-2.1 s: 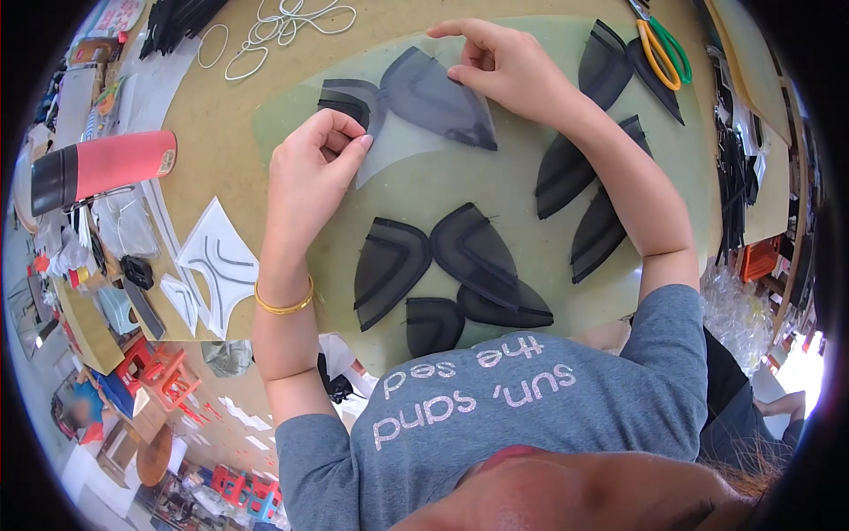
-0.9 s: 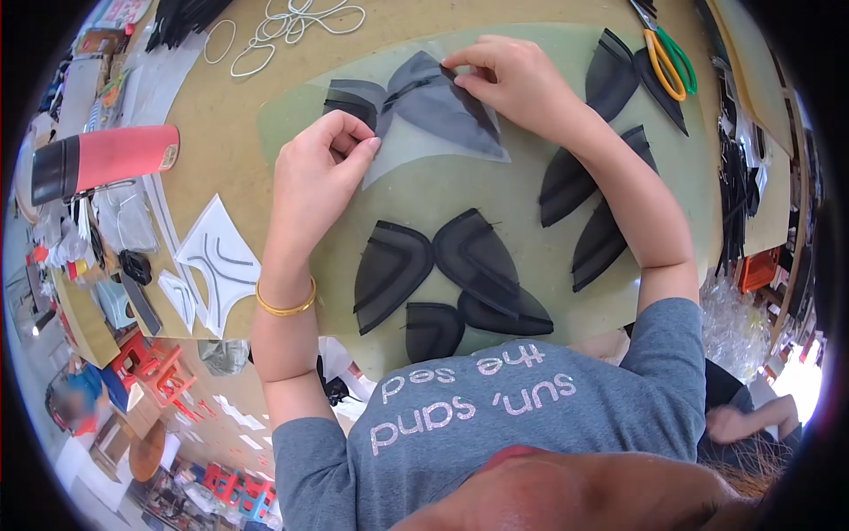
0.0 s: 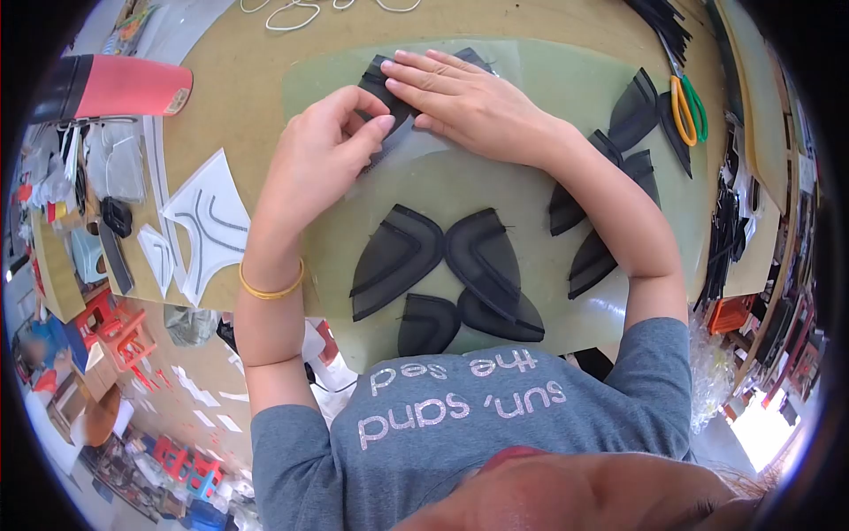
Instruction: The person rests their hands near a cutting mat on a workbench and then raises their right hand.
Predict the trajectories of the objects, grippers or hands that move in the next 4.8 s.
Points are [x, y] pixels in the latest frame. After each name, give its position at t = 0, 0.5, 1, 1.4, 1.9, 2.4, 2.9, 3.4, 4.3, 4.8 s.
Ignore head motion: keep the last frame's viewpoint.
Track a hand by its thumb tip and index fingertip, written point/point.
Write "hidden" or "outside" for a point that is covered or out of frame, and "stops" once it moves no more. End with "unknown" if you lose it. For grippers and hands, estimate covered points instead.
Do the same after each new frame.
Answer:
clear rhinestone transfer film: [411, 133] [410, 132] [447, 111] [459, 115] [464, 115] [470, 114] [471, 108] [470, 108] [458, 113] [441, 108]
scissors with yellow and green handles: [683, 96] [683, 96] [683, 96] [683, 96] [672, 117] [626, 227] [498, 238] [489, 228] [593, 176] [654, 117]
left hand: [385, 121]/[378, 123] [351, 141]/[347, 137] [414, 79]/[420, 58] [416, 129]/[425, 78] [423, 155]/[430, 141] [431, 148]/[443, 136] [430, 149]/[444, 138] [429, 150]/[441, 137] [414, 151]/[430, 138] [415, 154]/[423, 141]
right hand: [415, 120]/[391, 81] [411, 123]/[382, 55] [535, 98]/[518, 44] [620, 89]/[628, 41] [681, 105]/[692, 115] [655, 241]/[605, 230] [532, 208]/[472, 264] [516, 198]/[469, 244] [577, 185]/[573, 174] [514, 135]/[471, 104]

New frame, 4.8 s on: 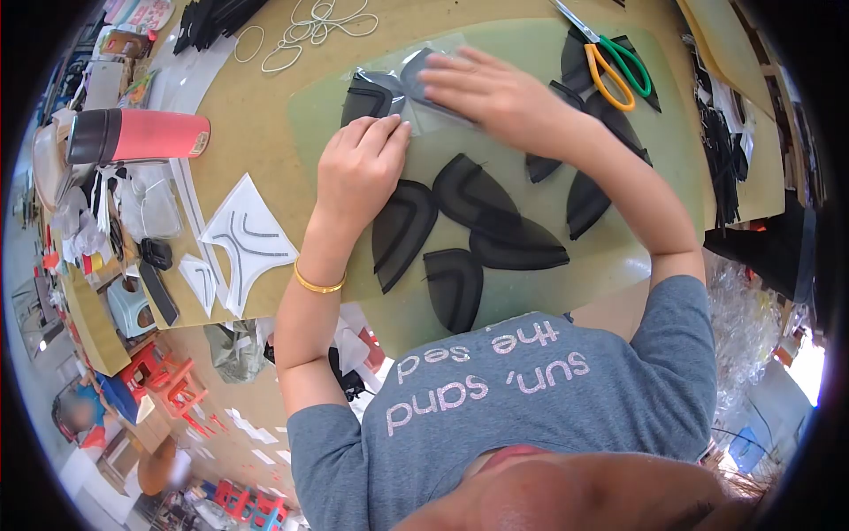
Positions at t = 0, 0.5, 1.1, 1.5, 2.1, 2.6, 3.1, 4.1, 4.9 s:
clear rhinestone transfer film: [411, 98] [398, 118] [394, 118] [387, 117] [395, 100] [389, 92] [388, 92] [407, 97] [407, 97]
left hand: [401, 139]/[404, 128] [339, 188]/[329, 169] [353, 178]/[346, 156] [350, 171]/[348, 153] [352, 183]/[348, 171] [351, 186]/[349, 172] [346, 186]/[348, 167] [402, 223]/[368, 161] [398, 229]/[368, 164]
right hand: [475, 103]/[432, 88] [437, 125]/[403, 110] [448, 121]/[399, 109] [429, 140]/[399, 116] [416, 145]/[401, 134] [407, 146]/[388, 133] [407, 147]/[378, 142] [425, 199]/[395, 160] [528, 141]/[510, 117]

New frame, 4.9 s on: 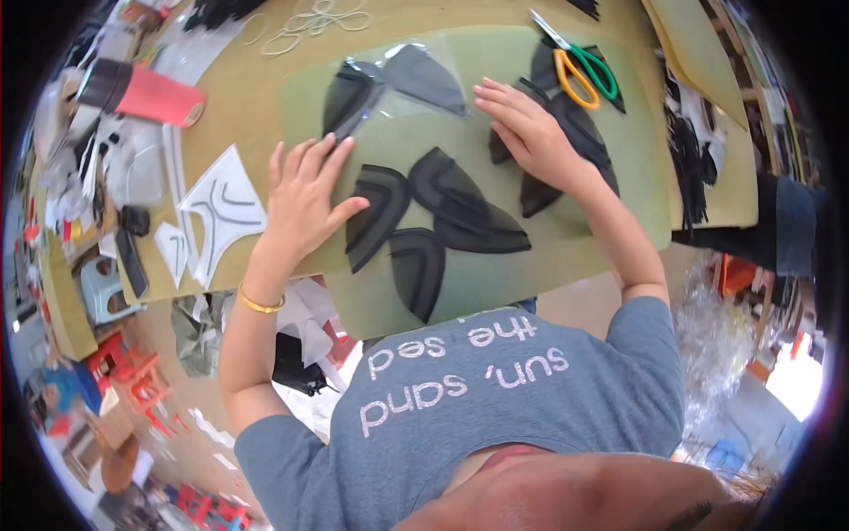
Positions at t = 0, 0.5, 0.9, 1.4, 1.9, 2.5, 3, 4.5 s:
small rhinestone transfer sheet: [171, 250] [171, 250] [174, 245] [175, 243] [295, 242] [396, 218] [427, 105] [347, 88]
left hand: [368, 201]/[347, 139] [363, 183]/[342, 143] [164, 230]/[152, 233] [160, 238]/[152, 245] [279, 222]/[266, 202] [355, 170]/[377, 190] [292, 150]/[287, 132] [334, 80]/[322, 67]
right hand: [494, 127]/[478, 103] [482, 117]/[464, 104] [507, 126]/[490, 100] [443, 162]/[416, 132] [309, 218]/[264, 192] [401, 207]/[403, 205] [416, 74]/[416, 60] [365, 61]/[367, 57]

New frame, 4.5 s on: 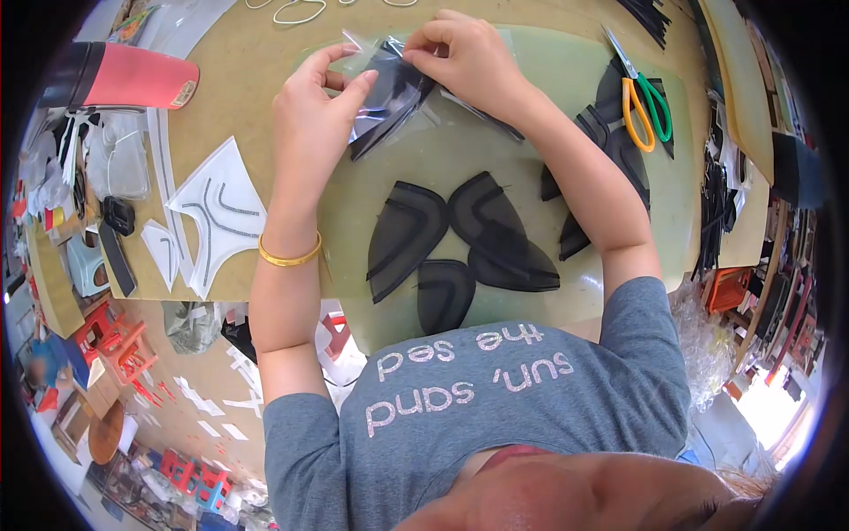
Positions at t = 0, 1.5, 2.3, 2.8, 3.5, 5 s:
left hand: [371, 73]/[354, 50] [370, 65]/[334, 33] [373, 77]/[342, 45] [375, 76]/[341, 44] [375, 78]/[362, 47] [342, 191]/[360, 149]
right hand: [412, 51]/[414, 46] [406, 45]/[414, 41] [409, 55]/[411, 49] [413, 54]/[409, 40] [426, 105]/[399, 77] [539, 179]/[523, 147]

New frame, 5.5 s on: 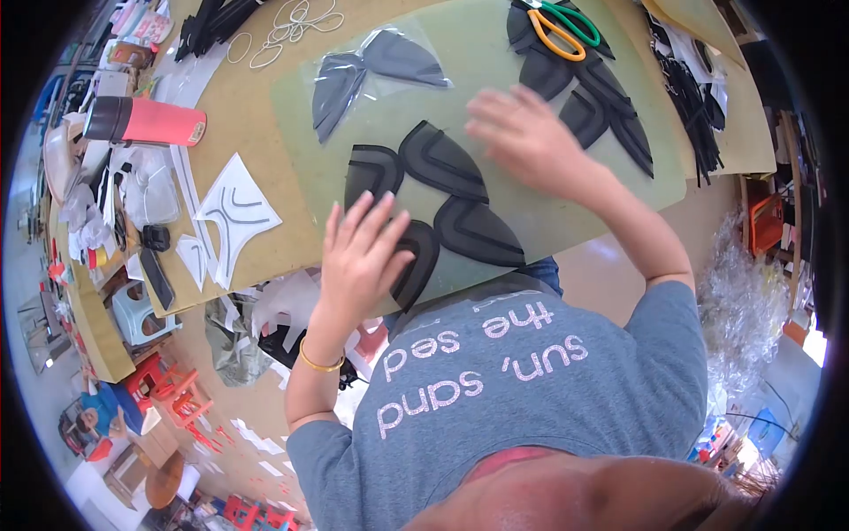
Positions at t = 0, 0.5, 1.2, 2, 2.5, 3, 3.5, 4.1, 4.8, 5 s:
large rhinestone transfer sheet: [235, 212] [235, 212] [233, 201] [396, 228] [371, 341] [426, 319] [384, 272] [453, 158] [396, 145] [395, 142]
white backing paper: hidden hidden hidden [398, 233] [362, 221] hidden hidden hidden hidden hidden
black mesh bra cup pair: [401, 162] [395, 131] [396, 137] [392, 137] stops
left hand: [408, 257]/[406, 218] [331, 206]/[315, 168] [201, 168]/[199, 170] [344, 178]/[337, 141] [288, 246]/[304, 250] [299, 271]/[287, 249] [361, 217]/[354, 186] [386, 186]/[383, 177] [364, 189]/[346, 181] [360, 184]/[342, 182]
right hand: [497, 151]/[474, 127] [453, 146]/[433, 122] [454, 148]/[437, 124] [393, 158]/[372, 145] [407, 170]/[347, 133] [373, 70]/[356, 53] [379, 76]/[363, 59] [554, 124]/[509, 102] [440, 103]/[409, 51] [438, 101]/[406, 57]

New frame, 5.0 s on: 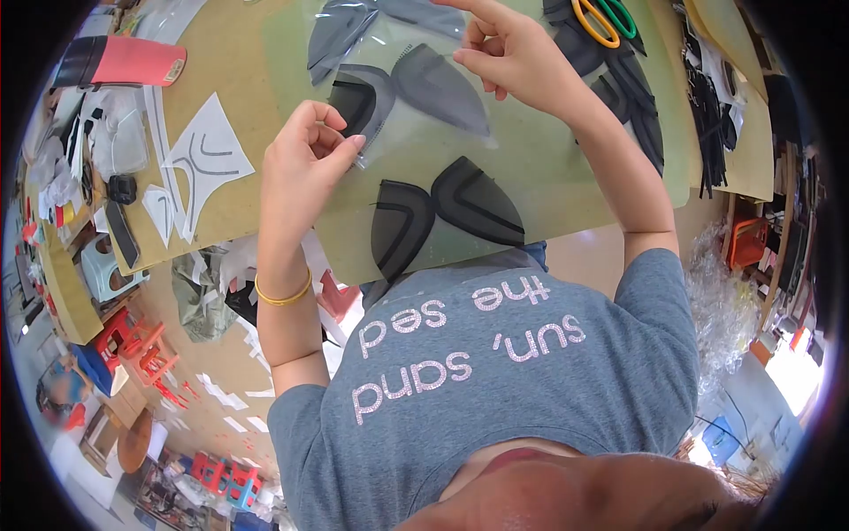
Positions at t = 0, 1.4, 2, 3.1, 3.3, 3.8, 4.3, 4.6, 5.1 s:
scissors with yellow and green handles: [601, 16] [601, 16] [601, 16] [601, 16] [601, 16] [601, 16] [622, 29] hidden hidden
large rhinestone transfer sheet: [405, 93] [408, 99] [408, 96] [390, 101] [387, 104] [385, 123] [402, 106] [406, 104] [418, 95]
left hand: [357, 136]/[336, 131] [358, 136]/[345, 132] [356, 136]/[344, 132] [357, 138]/[343, 132] [357, 139]/[344, 133] [356, 138]/[343, 132] [356, 137]/[344, 139] [344, 142]/[335, 134] [398, 104]/[396, 60]
right hand: [464, 55]/[436, 1] [457, 61]/[442, 16] [456, 62]/[442, 15] [419, 108]/[393, 64] [419, 103]/[388, 66] [384, 109]/[352, 81] outside outside [615, 13]/[623, 13]

